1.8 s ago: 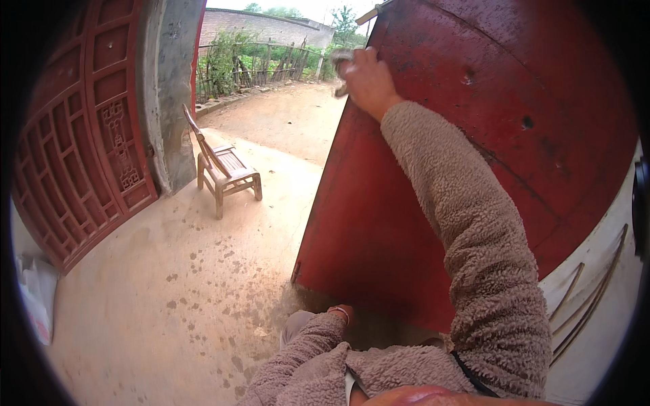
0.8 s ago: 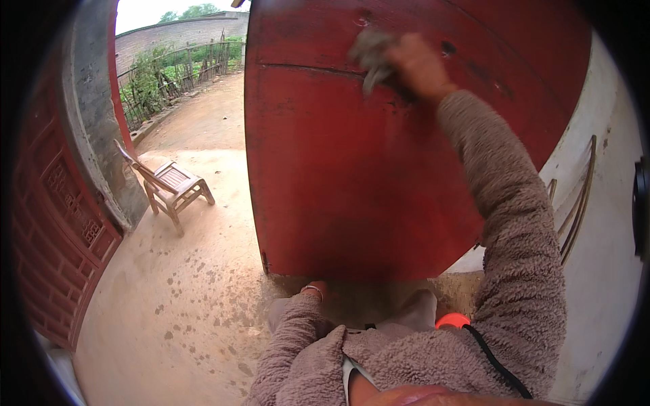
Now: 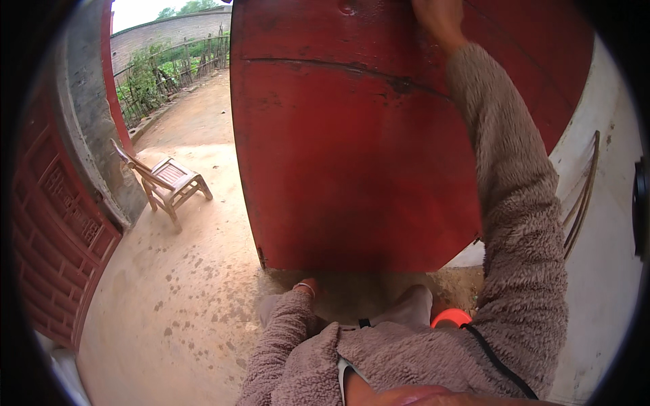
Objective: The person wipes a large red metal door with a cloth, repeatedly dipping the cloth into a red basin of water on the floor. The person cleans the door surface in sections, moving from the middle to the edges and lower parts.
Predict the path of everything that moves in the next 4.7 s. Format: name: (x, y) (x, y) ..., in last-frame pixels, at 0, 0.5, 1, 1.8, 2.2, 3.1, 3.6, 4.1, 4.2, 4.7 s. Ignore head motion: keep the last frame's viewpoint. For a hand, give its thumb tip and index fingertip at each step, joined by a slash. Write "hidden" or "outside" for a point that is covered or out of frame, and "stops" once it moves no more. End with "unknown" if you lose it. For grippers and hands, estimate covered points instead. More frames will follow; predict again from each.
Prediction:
gray cleaning cloth: (342, 124) (334, 165) (382, 83) (403, 153) (469, 161) (526, 108) (528, 122) (505, 150) (516, 144) (443, 169)
left hand: (328, 293)/(318, 286) (332, 291)/(321, 284) (333, 291)/(322, 286) (329, 296)/(318, 290) (332, 296)/(321, 292) (337, 297)/(327, 287) (338, 300)/(328, 289) (339, 292)/(333, 279) (334, 287)/(329, 270) (308, 291)/(304, 281)
right hand: outside (347, 161)/(340, 159) (397, 96)/(395, 83) (410, 171)/(411, 157) (468, 169)/(474, 154) (522, 116)/(533, 106) (531, 122)/(541, 113) (510, 152)/(517, 141) (523, 140)/(530, 131) (445, 185)/(450, 171)

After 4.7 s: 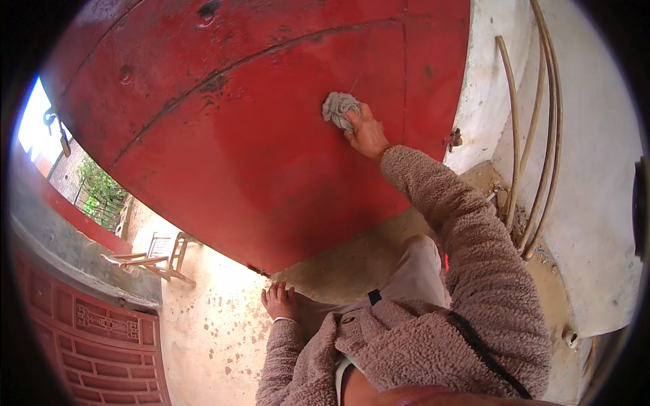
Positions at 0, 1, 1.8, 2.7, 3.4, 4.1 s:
gray cleaning cloth: (340, 110) (408, 85) (346, 211) (345, 293) (359, 269) (448, 191)
left hand: (292, 289)/(284, 282) (276, 296)/(275, 294) (326, 281)/(321, 268) (341, 291)/(332, 285) (304, 330)/(299, 325) (314, 93)/(285, 69)
right hand: (353, 124)/(349, 108) (412, 50)/(416, 35) (368, 185)/(348, 187) (345, 287)/(336, 290) (371, 271)/(364, 263) (455, 173)/(447, 180)

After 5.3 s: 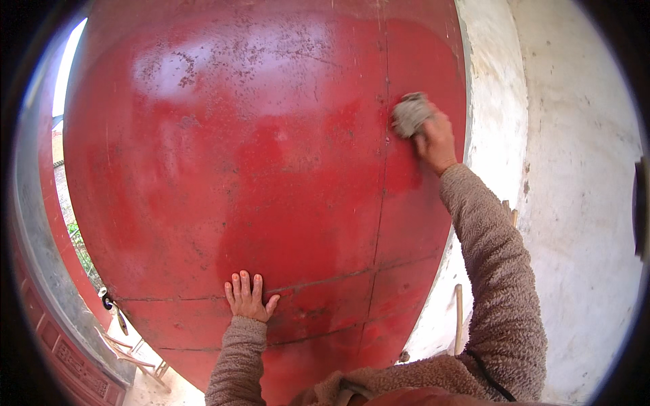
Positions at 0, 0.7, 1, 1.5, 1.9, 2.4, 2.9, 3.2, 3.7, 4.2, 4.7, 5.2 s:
gray cleaning cloth: (411, 115) (336, 28) outside outside (146, 4) outside (66, 74) outside outside (173, 7) outside (61, 149)
left hand: (275, 295)/(258, 275) (261, 309)/(248, 284) (236, 310)/(221, 291) (235, 311)/(223, 289) (219, 310)/(209, 292) (221, 311)/(202, 290) (218, 307)/(196, 288) (203, 306)/(191, 286) (224, 313)/(200, 291) (218, 312)/(198, 291) (221, 309)/(200, 289) (222, 312)/(205, 291)
right hand: (420, 131)/(417, 119) (352, 39)/(351, 35) outside (150, 7)/(151, 3) outside outside (82, 63)/(73, 68) outside outside (188, 19)/(180, 8) outside (75, 147)/(67, 155)

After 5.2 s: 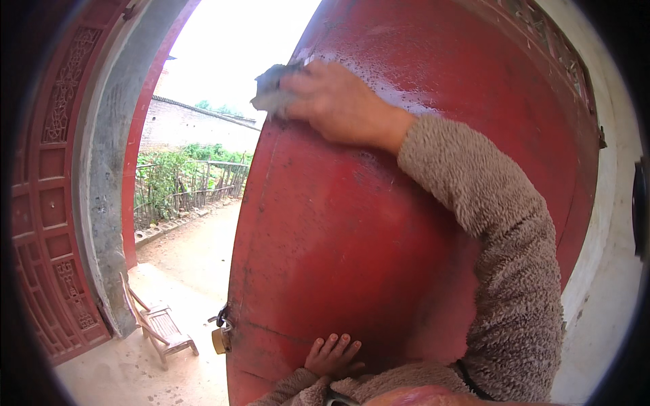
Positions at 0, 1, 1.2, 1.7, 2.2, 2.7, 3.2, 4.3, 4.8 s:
gray cleaning cloth: (276, 89) (278, 49) (279, 41) (548, 61) (586, 134) (601, 191) (566, 274) (586, 150) (594, 159)
left hand: (362, 364)/(356, 342) (361, 364)/(357, 343) (354, 365)/(350, 343) (352, 364)/(351, 342) (346, 364)/(343, 343) (417, 368)/(418, 346) (431, 358)/(433, 338) (431, 361)/(427, 341) (429, 364)/(434, 344)
right hand: (305, 108)/(283, 107) (360, 12)/(356, 12) (301, 48)/(285, 47) (544, 67)/(545, 61) (525, 59)/(519, 46) (592, 193)/(593, 184) (563, 286)/(561, 276) (583, 156)/(581, 141) (581, 125)/(580, 115)

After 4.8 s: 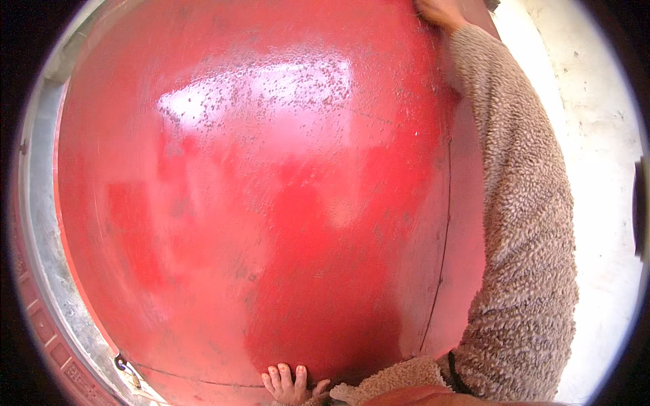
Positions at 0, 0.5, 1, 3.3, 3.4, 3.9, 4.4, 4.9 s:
gray cleaning cloth: (472, 18) (495, 27) (512, 35) hidden (136, 112) (106, 231) (112, 316) (121, 191)
left hand: (322, 383)/(301, 365) (315, 386)/(293, 367) (315, 384)/(294, 365) (245, 371)/(212, 346) (240, 372)/(209, 346) (239, 377)/(206, 350) (236, 379)/(203, 351) (241, 389)/(207, 355)
right hand: outside outside (495, 36)/(492, 29) unknown

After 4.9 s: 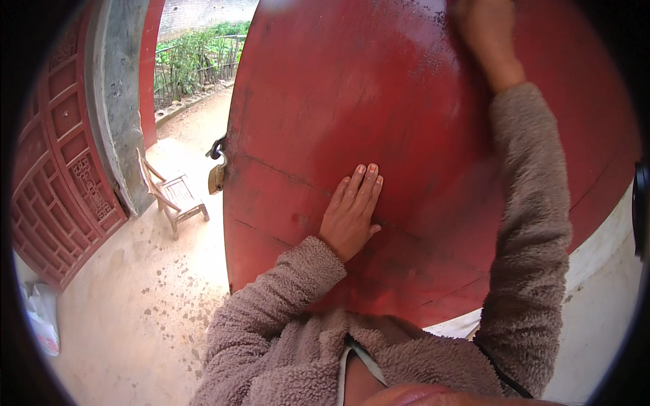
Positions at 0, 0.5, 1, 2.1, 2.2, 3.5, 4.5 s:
gray cleaning cloth: (456, 12) (324, 84) (251, 152) (561, 170) (567, 163) (574, 244) (579, 230)
left hand: (380, 227)/(383, 181) (280, 311)/(272, 295) (268, 324)/(263, 313) (297, 319)/(294, 308) (298, 320)/(294, 308) (465, 235)/(477, 208) (470, 234)/(481, 210)
right hand: outside (370, 63)/(359, 49) (303, 154)/(305, 149) (550, 159)/(563, 142) (561, 149)/(571, 134) (565, 228)/(563, 232) (599, 201)/(616, 200)

